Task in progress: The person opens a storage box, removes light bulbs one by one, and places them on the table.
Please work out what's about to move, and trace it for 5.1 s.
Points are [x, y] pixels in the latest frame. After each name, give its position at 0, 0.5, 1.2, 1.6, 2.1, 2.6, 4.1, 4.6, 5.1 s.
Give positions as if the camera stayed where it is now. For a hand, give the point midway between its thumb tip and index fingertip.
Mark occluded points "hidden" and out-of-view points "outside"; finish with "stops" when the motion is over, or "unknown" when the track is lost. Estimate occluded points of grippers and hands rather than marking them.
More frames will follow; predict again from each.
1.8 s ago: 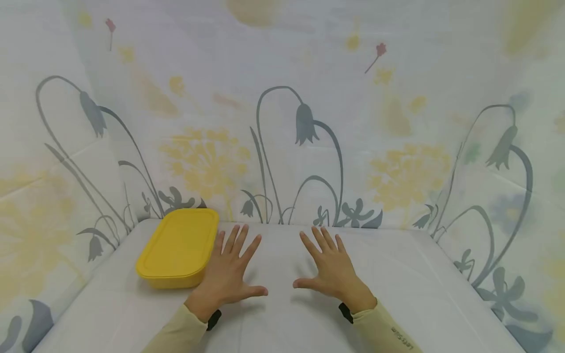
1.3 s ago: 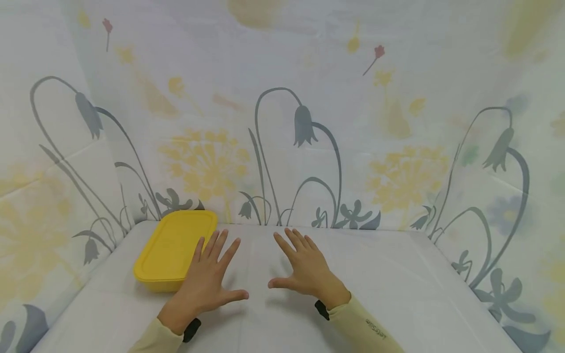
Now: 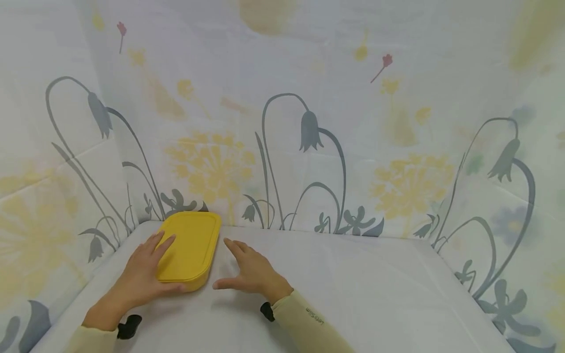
yellow storage box: [192, 284] [185, 286] [178, 286] [178, 286] [181, 286] [190, 286] [231, 284] [242, 286] [256, 286]
yellow box lid: [183, 246] [182, 246] [181, 245] [181, 245] [183, 245] [192, 246] [230, 245] [241, 246] [254, 247]
left hand: [185, 260] [172, 259] [161, 259] [160, 260] [162, 260] [172, 261] [213, 259] [226, 260] [238, 260]
right hand: [222, 259] [211, 257] [206, 256] [205, 256] [207, 255] [218, 256] [255, 257] [267, 257] [279, 259]

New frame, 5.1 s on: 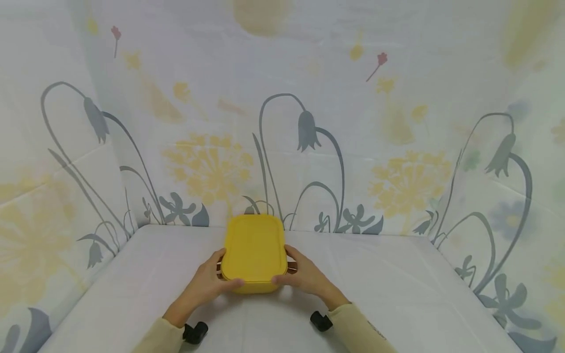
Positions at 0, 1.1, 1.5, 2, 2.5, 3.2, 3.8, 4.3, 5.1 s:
yellow storage box: [257, 287] [278, 288] [285, 290] [284, 290] [285, 290] [281, 261] stops
yellow box lid: [254, 248] [275, 249] [281, 250] [282, 250] [283, 250] [284, 247] [293, 244] [306, 244] [333, 244]
left hand: [239, 262] [258, 263] [266, 263] [266, 264] [267, 264] [267, 261] [276, 258] [291, 258] [317, 254]
right hand: [279, 260] [299, 261] [306, 262] [309, 262] [307, 263] [309, 261] [320, 258] [332, 259] [360, 259]

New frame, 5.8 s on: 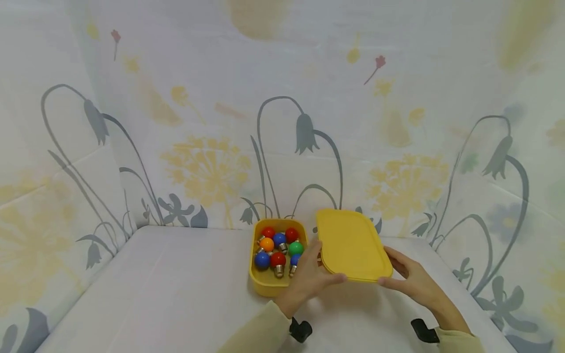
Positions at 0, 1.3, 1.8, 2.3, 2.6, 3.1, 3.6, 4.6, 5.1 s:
yellow box lid: [352, 245] [357, 264] [356, 266] stops
left hand: [340, 254] [345, 275] [343, 279] [340, 282] [340, 281] [346, 284] [338, 278] [298, 257] [301, 258]
right hand: [383, 260] [388, 275] [385, 278] [384, 283] [385, 283] [386, 271] [376, 263] [327, 260] [312, 264]

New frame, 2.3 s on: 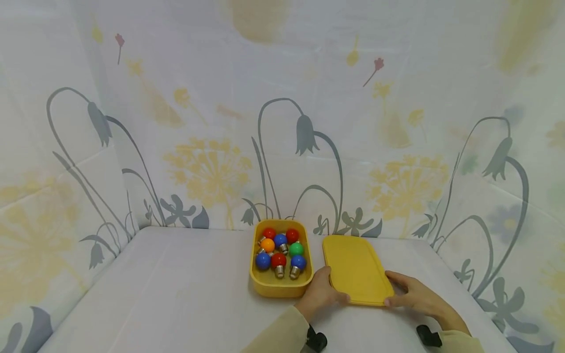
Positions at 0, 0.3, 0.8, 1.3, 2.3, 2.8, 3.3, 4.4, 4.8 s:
left hand: [341, 282] [341, 281] [346, 285] [338, 278] [298, 257] [301, 259] stops
right hand: [385, 284] [385, 284] [386, 272] [376, 264] [327, 261] [312, 264] [309, 266] unknown

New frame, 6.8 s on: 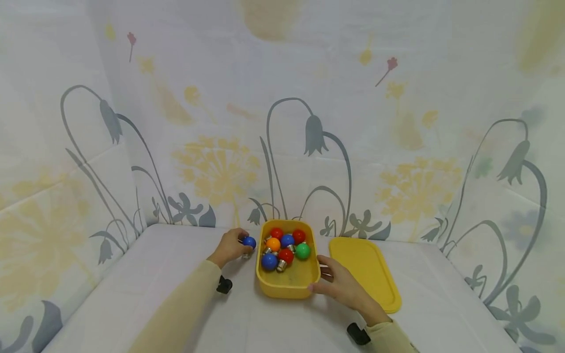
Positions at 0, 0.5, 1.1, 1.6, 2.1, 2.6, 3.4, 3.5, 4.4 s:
red light bulb: [285, 258] [285, 258] [285, 258] [285, 258] [286, 256] [292, 259] [294, 255] [292, 253] [255, 235]
left hand: [254, 242] [252, 242] [260, 235] [288, 248] [293, 252] [298, 260] [300, 257] [299, 254] [261, 235]

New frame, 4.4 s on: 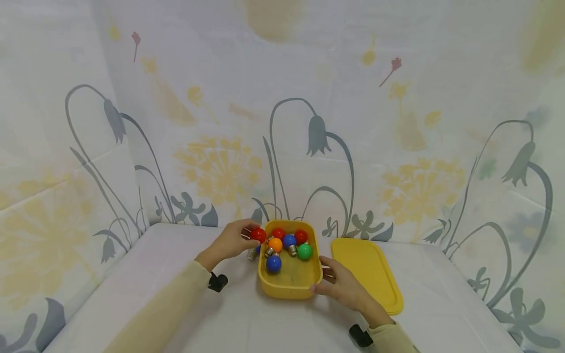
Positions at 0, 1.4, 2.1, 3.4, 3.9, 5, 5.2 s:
red light bulb: [258, 235] [238, 247] stops
left hand: [263, 235] [243, 244] [241, 240] [285, 262] [282, 268] [287, 263] [283, 258]

